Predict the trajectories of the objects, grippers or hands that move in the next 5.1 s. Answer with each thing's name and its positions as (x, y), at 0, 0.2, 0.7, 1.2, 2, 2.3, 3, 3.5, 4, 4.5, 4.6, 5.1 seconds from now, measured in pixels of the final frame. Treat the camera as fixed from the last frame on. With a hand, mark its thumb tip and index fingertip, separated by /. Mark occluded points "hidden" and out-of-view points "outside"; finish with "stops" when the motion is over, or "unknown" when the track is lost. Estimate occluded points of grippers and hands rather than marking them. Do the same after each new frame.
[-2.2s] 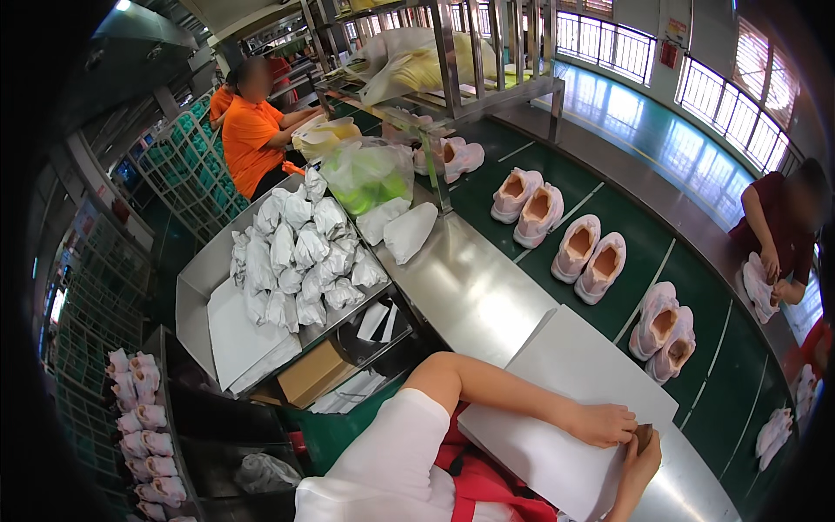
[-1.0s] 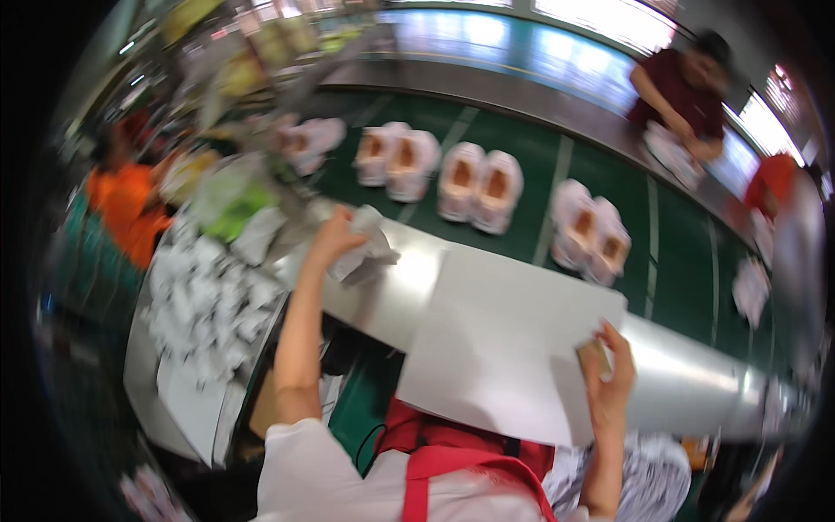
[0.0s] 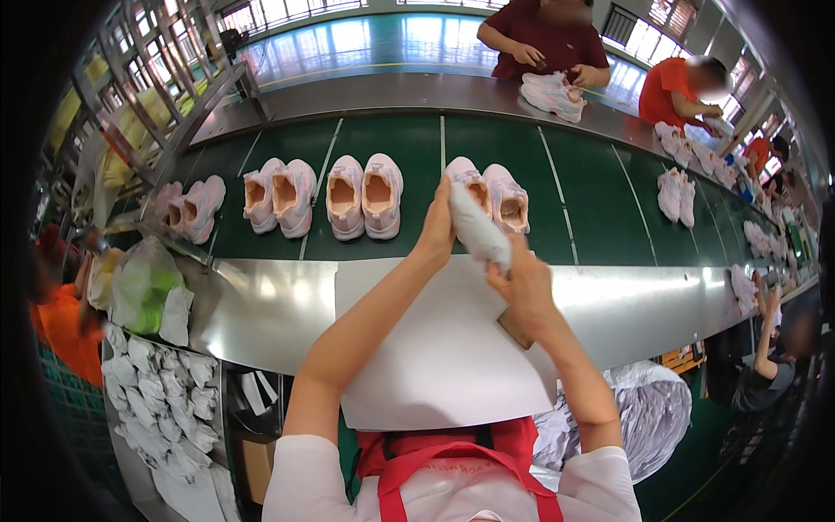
white paper stuffing wad: (478, 228) (504, 215) (478, 200) hidden hidden hidden hidden hidden hidden hidden hidden hidden
white paper stuffing wad: (176, 315) (176, 315) (176, 315) (176, 315) (206, 305) (225, 274) (374, 245) (444, 207) (412, 195) hidden hidden hidden
left hand: (444, 178)/(469, 192) (479, 179)/(468, 165) (484, 187)/(480, 185) (503, 186)/(498, 176) (220, 313)/(194, 306) (242, 276)/(212, 266) (362, 205)/(370, 207) (410, 173)/(405, 153) (418, 170)/(415, 173) (418, 187)/(419, 170) (427, 178)/(426, 171) (461, 203)/(462, 181)
right hand: (490, 264)/(503, 242) (516, 236)/(531, 219) (490, 215)/(487, 201) (494, 194)/(495, 169) (505, 239)/(491, 208) (462, 281)/(438, 248) (391, 286)/(400, 223) (450, 222)/(462, 200) (411, 210)/(428, 197) (419, 190)/(428, 169) (423, 183)/(431, 170) (501, 324)/(516, 296)

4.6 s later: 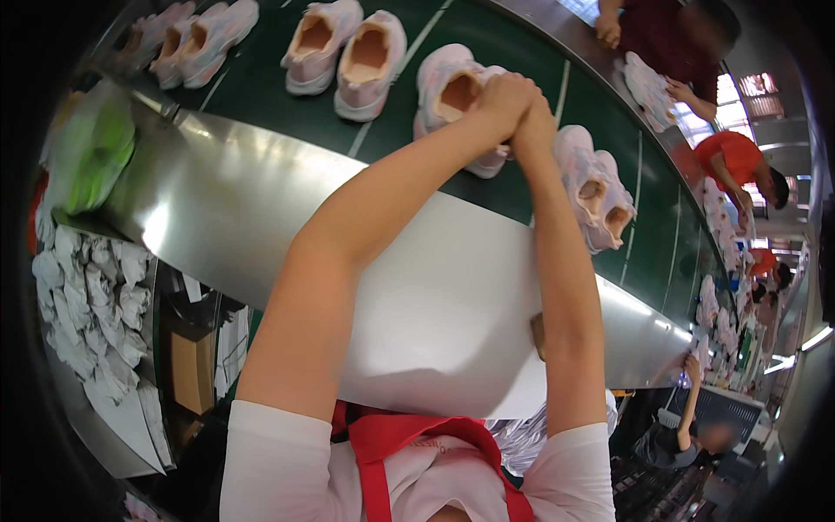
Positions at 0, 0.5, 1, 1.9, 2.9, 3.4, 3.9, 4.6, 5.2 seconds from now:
small brown block: (539, 337) (542, 309) (521, 295) (479, 257) stops
white wrapping paper sheet: (444, 307) (444, 307) (443, 300) (379, 313) (376, 317) (372, 315) (367, 311) (388, 343) (369, 387)
crumpled scrap paper: hidden hidden hidden (477, 380) (477, 380) (489, 370) (469, 376) (542, 399) (483, 346)
left hand: (515, 102)/(519, 93) (567, 166)/(584, 144) (503, 303)/(528, 295) (465, 286)/(454, 287) (458, 286)/(451, 288) (454, 283)/(446, 286) (444, 278)/(437, 281) (459, 317)/(449, 321) (494, 389)/(518, 342)
right hand: (505, 103)/(521, 95) (536, 317)/(568, 297) (515, 312)/(524, 308) (471, 388)/(472, 394) (478, 376)/(466, 368) (480, 380)/(489, 383) (465, 385)/(471, 384) (539, 417)/(543, 416) (471, 389)/(488, 320)

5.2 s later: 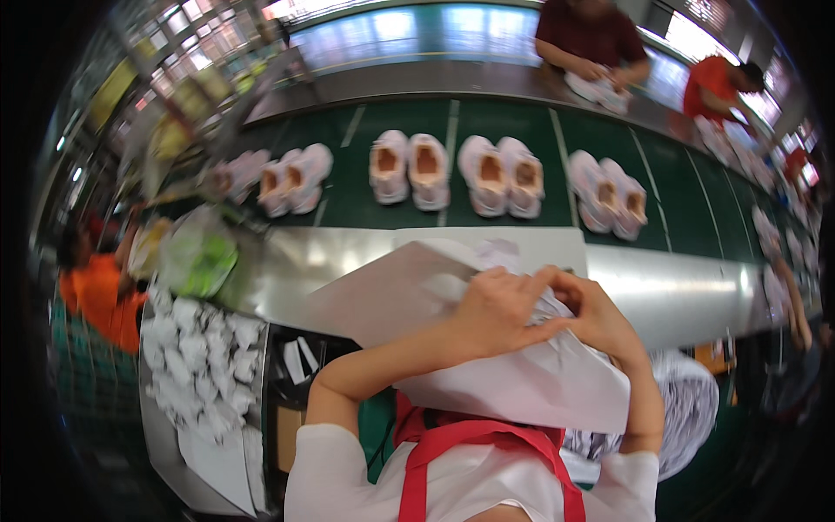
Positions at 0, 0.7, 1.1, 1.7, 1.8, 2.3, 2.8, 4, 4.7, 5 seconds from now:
white wrapping paper sheet: (476, 339) (496, 327) (562, 279) (587, 277) (515, 299) (519, 284) (485, 296) (483, 240) (520, 183) (511, 186)
left hand: (557, 320)/(553, 275) (562, 274)/(553, 209) (552, 321)/(523, 216) (484, 229)/(507, 234) (484, 209)/(534, 243) (484, 203)/(528, 231) (492, 236)/(508, 256) (474, 192)/(481, 206) (513, 162)/(511, 158) (513, 164)/(512, 162)
right hand: (542, 325)/(539, 283) (524, 360)/(548, 267) (544, 287)/(568, 252) (578, 303)/(595, 293) (529, 326)/(529, 319) (526, 321)/(533, 292) (494, 332)/(509, 301) (469, 269)/(498, 222) (525, 197)/(540, 186) (516, 196)/(524, 188)

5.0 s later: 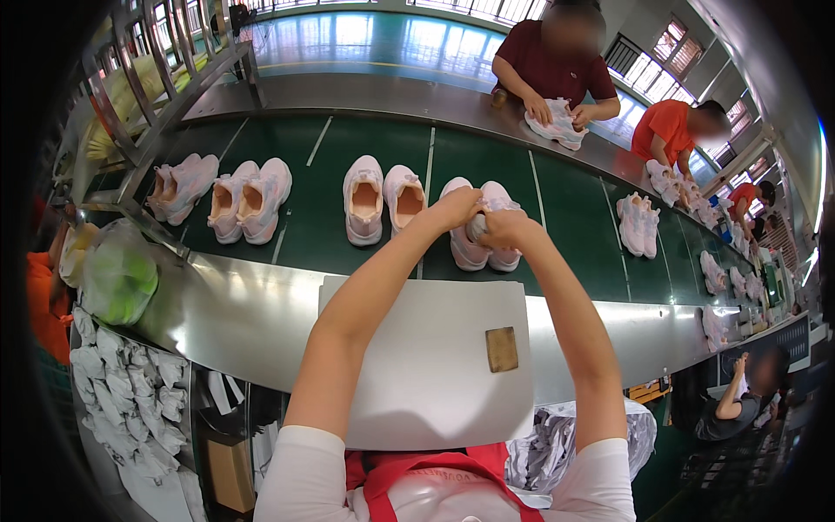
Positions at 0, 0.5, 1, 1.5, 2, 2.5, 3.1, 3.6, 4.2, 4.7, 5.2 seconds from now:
small brown block: (501, 348) (501, 348) (501, 348) (491, 349) (497, 341) (486, 344) (457, 344) stops
white wrapping paper sheet: (428, 363) (428, 363) (428, 363) (428, 363) (410, 360) (403, 388) (372, 383) (347, 353) (350, 357) (352, 363) (369, 401)
crumpled scrap paper: hidden hidden hidden hidden hidden hidden hidden (491, 452) (508, 443) (507, 442) (517, 430)
left hand: (483, 206)/(481, 202) (478, 230)/(478, 202) (472, 225)/(474, 205) (412, 239)/(406, 225) (450, 358)/(459, 351) (441, 365)/(440, 366) (434, 346)/(428, 351) (410, 326)/(401, 329) (412, 330)/(401, 333) (414, 333)/(407, 339) (421, 356)/(439, 358)
right hand: (483, 241)/(491, 232) (490, 222)/(491, 199) (478, 218)/(483, 203) (491, 343)/(515, 326) (490, 352)/(499, 344) (480, 355)/(489, 335) (513, 443)/(508, 443) (481, 463)/(494, 472) (506, 461)/(502, 466) (524, 456)/(517, 455) (542, 417)/(547, 419)

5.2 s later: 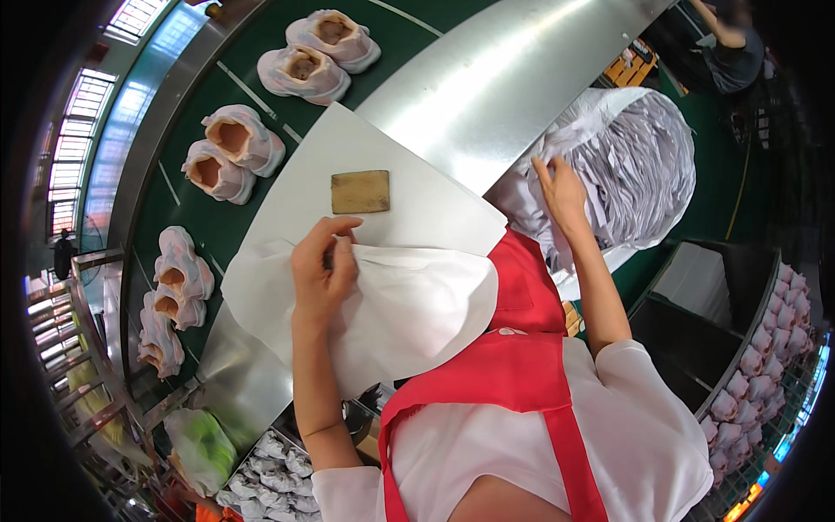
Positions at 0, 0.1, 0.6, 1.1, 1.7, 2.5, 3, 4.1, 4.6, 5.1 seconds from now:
white wrapping paper sheet: (372, 307) (374, 309) (382, 305) (351, 340) (338, 311) (337, 310) (331, 313) (352, 325) (353, 306) (367, 329)
crumpled scrap paper: (532, 196) (539, 202) (332, 208) (352, 220) (381, 230) (370, 231) (359, 241) (398, 251) (406, 221) (405, 248)
left hand: (338, 241)/(354, 225) (349, 246)/(361, 229) (345, 235)/(339, 221) (381, 318)/(350, 316) (323, 270)/(316, 284) (305, 264)/(303, 275) (300, 266)/(300, 276) (330, 276)/(327, 283) (348, 243)/(342, 254) (343, 273)/(339, 283)
right hand: (539, 165)/(548, 162) (541, 172)/(551, 162) (390, 211)/(388, 190) (355, 204)/(351, 184) (508, 211)/(520, 192) (580, 191)/(588, 178) (476, 181)/(473, 174) (497, 213)/(500, 205) (541, 199)/(546, 188) (630, 187)/(626, 175)

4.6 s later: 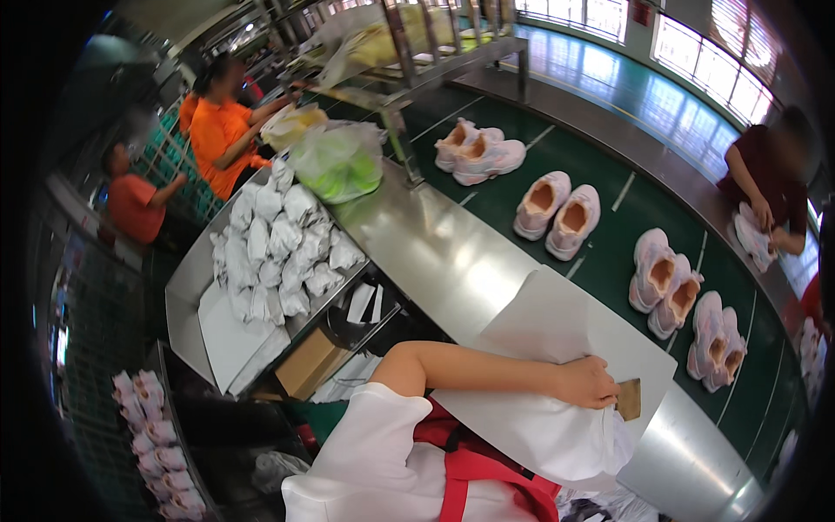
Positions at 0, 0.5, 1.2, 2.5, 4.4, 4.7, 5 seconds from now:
white wrapping paper sheet: (548, 398) (534, 413) (580, 454) (639, 385) (608, 326) (620, 307) (671, 352)
crumpled scrap paper: (613, 437) (599, 439) (646, 413) hidden hidden hidden hidden
crumpled scrap paper: hidden outside (657, 465) hidden hidden hidden hidden
left hand: (608, 401)/(597, 394) (588, 399)/(579, 394) (640, 393)/(628, 382) (602, 412)/(639, 321) (647, 294)/(635, 302) (647, 255)/(642, 278) (656, 317)/(662, 308)
right hand: (571, 508)/(577, 510) outside (584, 423)/(592, 405) (608, 388)/(652, 366) (567, 347)/(618, 313) (592, 333)/(639, 310) (647, 377)/(678, 371)

